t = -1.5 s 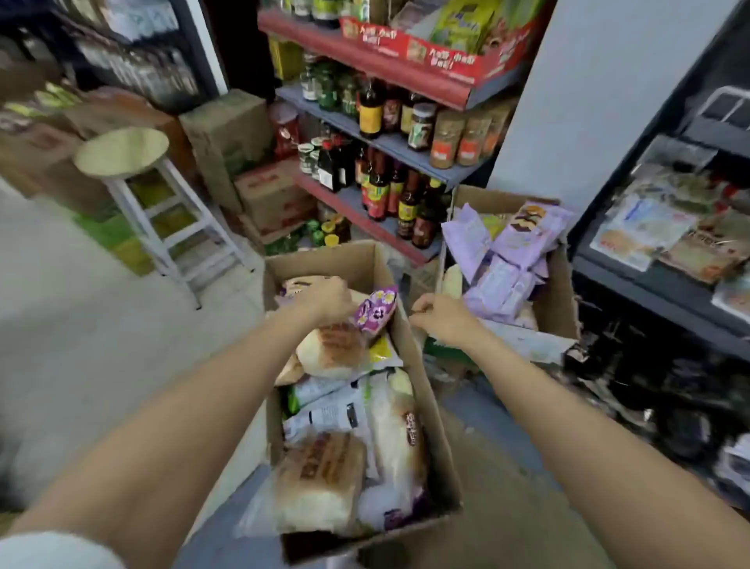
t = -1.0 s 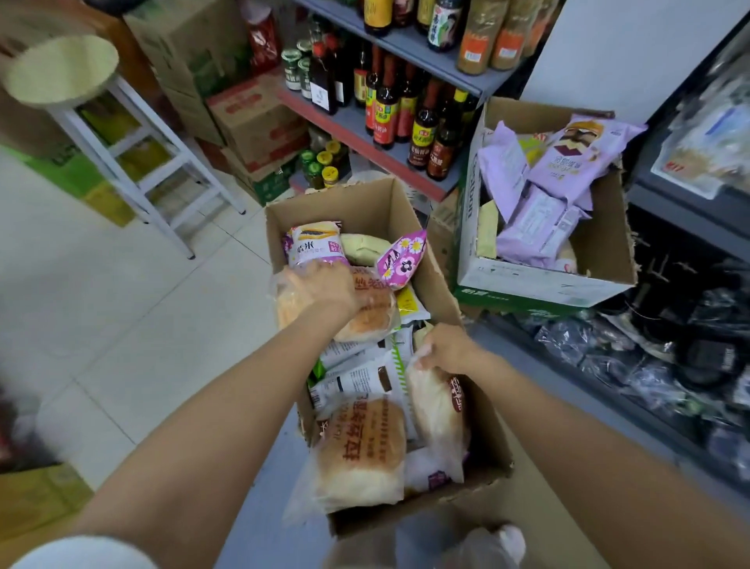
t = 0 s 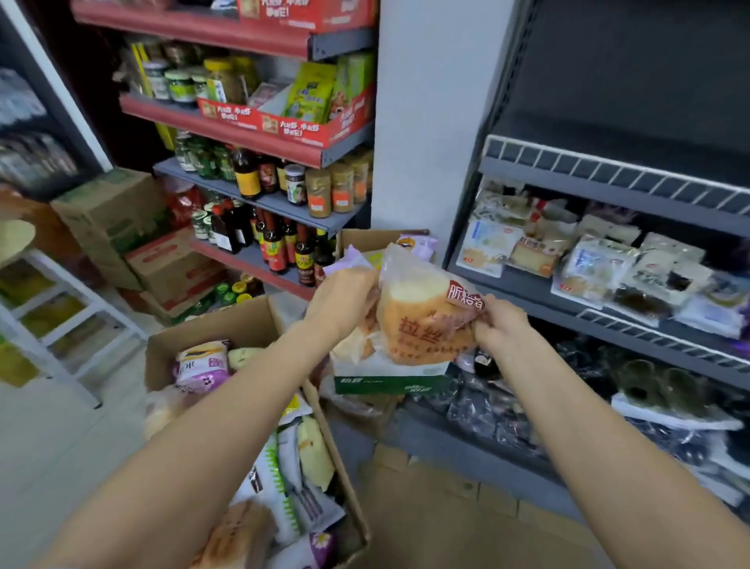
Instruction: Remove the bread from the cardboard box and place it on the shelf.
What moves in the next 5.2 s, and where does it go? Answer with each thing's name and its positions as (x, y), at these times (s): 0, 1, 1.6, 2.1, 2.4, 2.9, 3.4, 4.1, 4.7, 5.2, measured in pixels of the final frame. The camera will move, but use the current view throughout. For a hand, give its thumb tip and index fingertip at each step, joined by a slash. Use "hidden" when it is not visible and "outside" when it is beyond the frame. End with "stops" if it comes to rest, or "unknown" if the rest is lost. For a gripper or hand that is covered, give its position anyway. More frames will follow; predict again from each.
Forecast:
bread in clear bag with red lettering: (357, 337) outside outside outside outside outside outside outside stops
bread in clear bag with red lettering: (424, 314) outside outside outside outside outside stops
left hand: (367, 288)/(369, 287) outside outside outside outside outside outside outside (710, 260)/(688, 271) (338, 412)/(323, 417)
right hand: (471, 308)/(479, 298) outside outside outside outside outside outside outside (749, 274)/(722, 277) (397, 393)/(382, 389)

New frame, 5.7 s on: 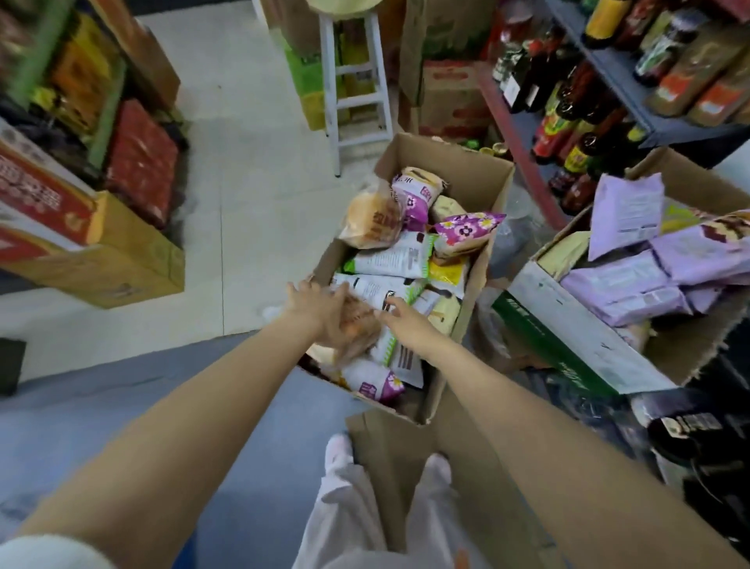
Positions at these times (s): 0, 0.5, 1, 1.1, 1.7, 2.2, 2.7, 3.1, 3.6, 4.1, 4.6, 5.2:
bread in clear bag with red lettering: (342, 330) (386, 265) (446, 233) (449, 229) (553, 237) hidden hidden hidden hidden hidden hidden hidden
bread in clear bag with red lettering: (371, 217) (371, 217) (382, 218) (381, 225) (459, 238) outside hidden hidden hidden hidden hidden hidden
left hand: (355, 341)/(341, 278) (354, 260)/(374, 213) (388, 228)/(360, 179) (385, 213)/(361, 178) (477, 169)/(475, 173) unknown
right hand: (371, 306)/(384, 297) (391, 248)/(389, 259) (456, 221)/(464, 226) (459, 218)/(470, 226) (594, 248)/(576, 232) unknown

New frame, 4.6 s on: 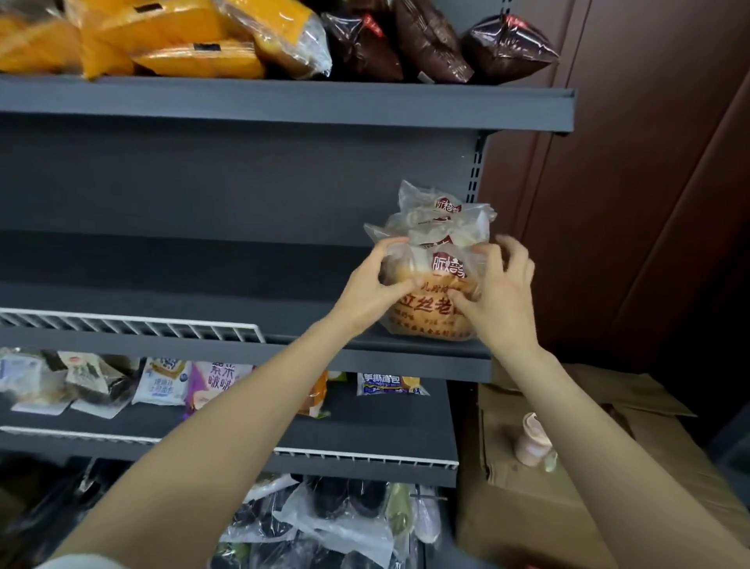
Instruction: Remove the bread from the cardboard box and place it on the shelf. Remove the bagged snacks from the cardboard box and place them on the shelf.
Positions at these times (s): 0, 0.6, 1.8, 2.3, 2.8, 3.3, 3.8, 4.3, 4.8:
bread in clear bag with red lettering: (431, 293) (418, 291) hidden hidden hidden hidden hidden hidden (393, 288)
left hand: (419, 278)/(413, 244) (385, 283)/(375, 241) outside outside outside outside outside outside outside
right hand: (452, 291)/(473, 244) (411, 300)/(420, 249) outside outside outside outside outside outside outside

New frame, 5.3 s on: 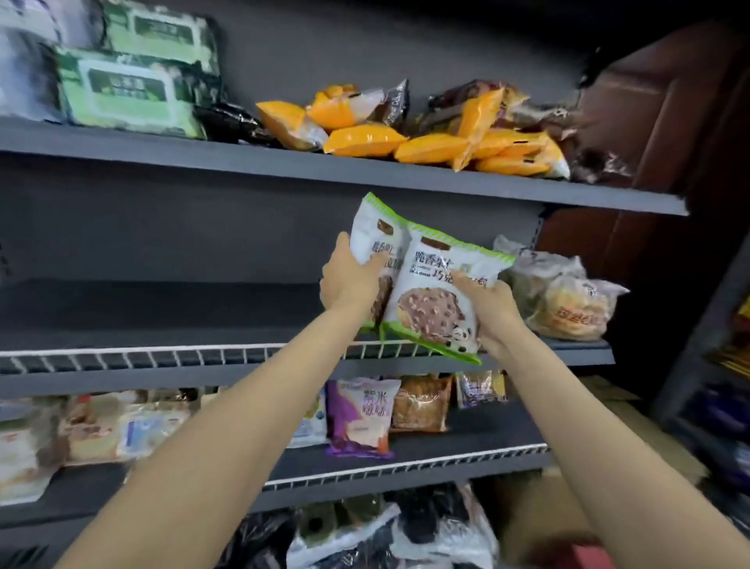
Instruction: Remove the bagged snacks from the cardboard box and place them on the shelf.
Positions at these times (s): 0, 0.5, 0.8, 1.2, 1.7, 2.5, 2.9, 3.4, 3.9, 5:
white and green chocolate snack bag: (379, 258) (409, 251) (424, 249) (444, 254) (451, 256) (470, 273) (477, 271) stops
white and green chocolate snack bag: (443, 293) (476, 256) (474, 253) (470, 267) (475, 272) (454, 249) stops
left hand: (382, 248)/(362, 252) (416, 232)/(386, 234) (430, 230)/(404, 236) (451, 242)/(441, 240) (457, 244)/(448, 241) (471, 272)/(447, 258) (436, 263)/(432, 261) (144, 383)/(146, 401) unknown
right hand: (446, 271)/(451, 278) (484, 234)/(497, 211) (483, 237)/(490, 224) (487, 246)/(482, 246) (495, 244)/(487, 235) (495, 255)/(487, 231) (459, 249)/(445, 247) (185, 369)/(167, 381) outside unknown

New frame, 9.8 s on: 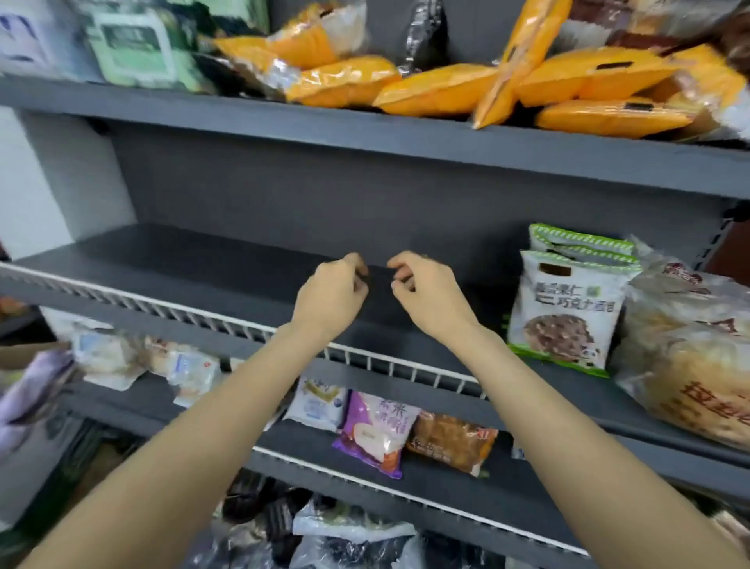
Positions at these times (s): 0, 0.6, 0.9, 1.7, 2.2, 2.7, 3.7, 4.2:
yellow snack bag with white back: hidden hidden outside outside outside outside (203, 251) (345, 237)
white and gold snack bag: hidden hidden outside outside outside outside (187, 252) (396, 262)
left hand: (358, 278)/(362, 269) outside outside outside outside outside (181, 235)/(203, 273) (346, 225)/(313, 219)
right hand: (394, 281)/(385, 266) outside outside outside outside outside (189, 252)/(226, 236) (409, 239)/(423, 227)

